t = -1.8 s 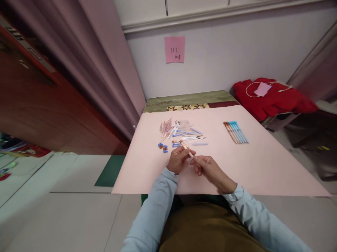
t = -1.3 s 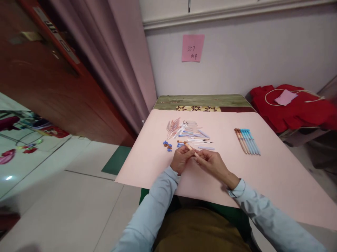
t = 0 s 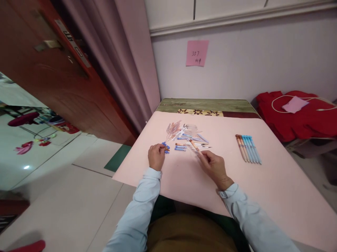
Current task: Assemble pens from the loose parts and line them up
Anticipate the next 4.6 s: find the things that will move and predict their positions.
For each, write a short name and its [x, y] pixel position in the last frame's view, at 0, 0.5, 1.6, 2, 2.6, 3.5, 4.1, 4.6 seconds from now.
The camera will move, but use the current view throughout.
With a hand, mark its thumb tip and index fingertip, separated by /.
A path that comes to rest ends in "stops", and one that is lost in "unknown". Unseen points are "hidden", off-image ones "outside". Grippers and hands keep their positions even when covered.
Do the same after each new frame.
brown pen topper: [165, 148] [189, 140] [184, 142] stops
left hand: [165, 148]/[166, 148] [190, 143]/[188, 141] [184, 143]/[184, 140] [182, 142]/[182, 141] [184, 142]/[184, 143] [181, 142]/[182, 143] stops
right hand: [200, 155]/[200, 156] [207, 151]/[206, 149] [204, 151]/[204, 149] [202, 152]/[202, 150] [202, 152]/[201, 151] [204, 151]/[202, 149] [204, 152]/[202, 149] [201, 153]/[200, 151]

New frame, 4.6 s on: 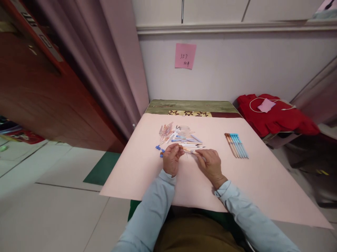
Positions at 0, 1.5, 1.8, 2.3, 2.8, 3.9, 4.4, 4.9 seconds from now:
brown pen topper: [180, 147] [182, 149] [182, 148] [182, 148] [180, 147] [174, 144] stops
left hand: [178, 146]/[178, 145] [180, 146]/[181, 147] [178, 145]/[179, 146] [180, 146]/[181, 145] [184, 149]/[181, 145] [178, 145]/[173, 141] stops

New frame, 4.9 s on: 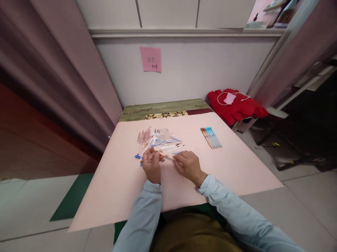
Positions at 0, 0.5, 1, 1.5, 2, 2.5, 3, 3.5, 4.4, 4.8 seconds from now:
beige pen: [166, 155] [193, 137] [204, 136] [203, 135] [205, 140] stops
brown pen topper: [153, 150] [187, 126] [200, 129] stops
short beige pen barrel with brown end: hidden hidden [155, 153] [155, 153] [155, 153] [155, 153] [155, 153] [153, 152] [152, 169] [168, 156]
left hand: [158, 152]/[153, 148] [164, 153]/[162, 148] [166, 153]/[165, 151] [167, 154]/[167, 152] [165, 155]/[166, 154] [158, 180]/[160, 179] [151, 178]/[149, 172] [152, 153]/[156, 154] [155, 170]/[152, 169] [169, 160]/[166, 156]
right hand: [175, 160]/[174, 159] [199, 146]/[199, 145] [208, 142]/[208, 143] [208, 141]/[208, 143] [191, 151]/[191, 153] [190, 153]/[191, 155] [190, 153]/[192, 155] [189, 152]/[191, 155] [186, 152]/[187, 154] [170, 150]/[171, 151]

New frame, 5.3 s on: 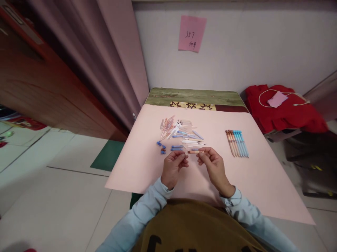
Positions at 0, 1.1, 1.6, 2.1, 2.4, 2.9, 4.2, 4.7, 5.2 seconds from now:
short beige pen barrel with brown end: [194, 152] [176, 159] [177, 158] [182, 161] [187, 163] [188, 162] [193, 164] [198, 155] [196, 160]
thin translucent pen insert: hidden [184, 143] [186, 151] [187, 162] [191, 164] [193, 161] hidden hidden hidden
left hand: [187, 154]/[184, 153] [172, 158]/[173, 157] [174, 157]/[175, 156] [177, 156]/[179, 157] [183, 159]/[185, 160] [184, 159]/[186, 160] [188, 160]/[189, 164] [186, 159]/[191, 162] [190, 161]/[191, 161]
right hand: [201, 153]/[200, 151] [185, 143]/[186, 144] [187, 153]/[189, 155] [187, 164]/[189, 165] [188, 166]/[192, 164] [194, 161]/[194, 164] [193, 165]/[190, 161] [197, 158]/[197, 154] [195, 161]/[194, 158]

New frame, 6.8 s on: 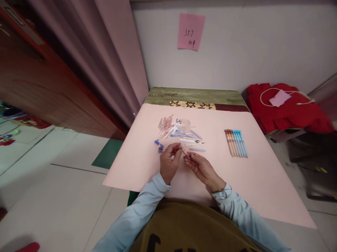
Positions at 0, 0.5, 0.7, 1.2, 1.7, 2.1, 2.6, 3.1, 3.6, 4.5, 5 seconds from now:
short beige pen barrel with brown end: [184, 150] [180, 149] [179, 152] [172, 154] [171, 152] [170, 151] [175, 157] [176, 161] [169, 152] [176, 155] [178, 158]
left hand: [182, 151]/[180, 145] [176, 149]/[174, 147] [176, 152]/[174, 151] [169, 153]/[169, 150] [168, 154]/[169, 149] [166, 151]/[166, 150] [171, 156]/[172, 154] [173, 159]/[174, 155] [167, 153]/[168, 153] [172, 153]/[173, 153] [174, 157]/[175, 155]
right hand: [190, 155]/[188, 154] [191, 155]/[189, 153] [192, 153]/[191, 151] [191, 155]/[189, 151] [201, 152]/[199, 149] [184, 151]/[183, 149] [185, 161]/[187, 161] [184, 167]/[188, 169] [198, 153]/[196, 157] [188, 160]/[189, 158] [186, 164]/[187, 164]

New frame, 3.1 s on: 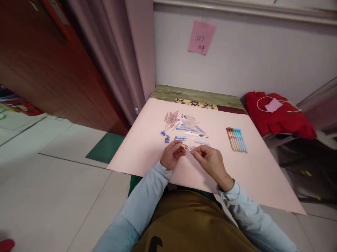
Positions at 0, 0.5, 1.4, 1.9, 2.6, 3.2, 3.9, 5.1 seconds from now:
short beige pen barrel with brown end: [184, 147] [177, 140] [184, 142] [186, 145] [186, 145] [183, 144] [185, 143] [195, 144]
left hand: [182, 144]/[182, 143] [175, 141]/[176, 141] [179, 141]/[180, 141] [183, 143]/[182, 143] [184, 143]/[183, 143] [181, 143]/[182, 144] [185, 142]/[187, 140] [191, 142]/[193, 144]
right hand: [193, 151]/[195, 155] [206, 139]/[203, 145] [197, 145]/[197, 145] [195, 149]/[195, 150] [194, 148]/[195, 150] [202, 137]/[197, 145] [194, 142]/[193, 139] [197, 145]/[195, 143]

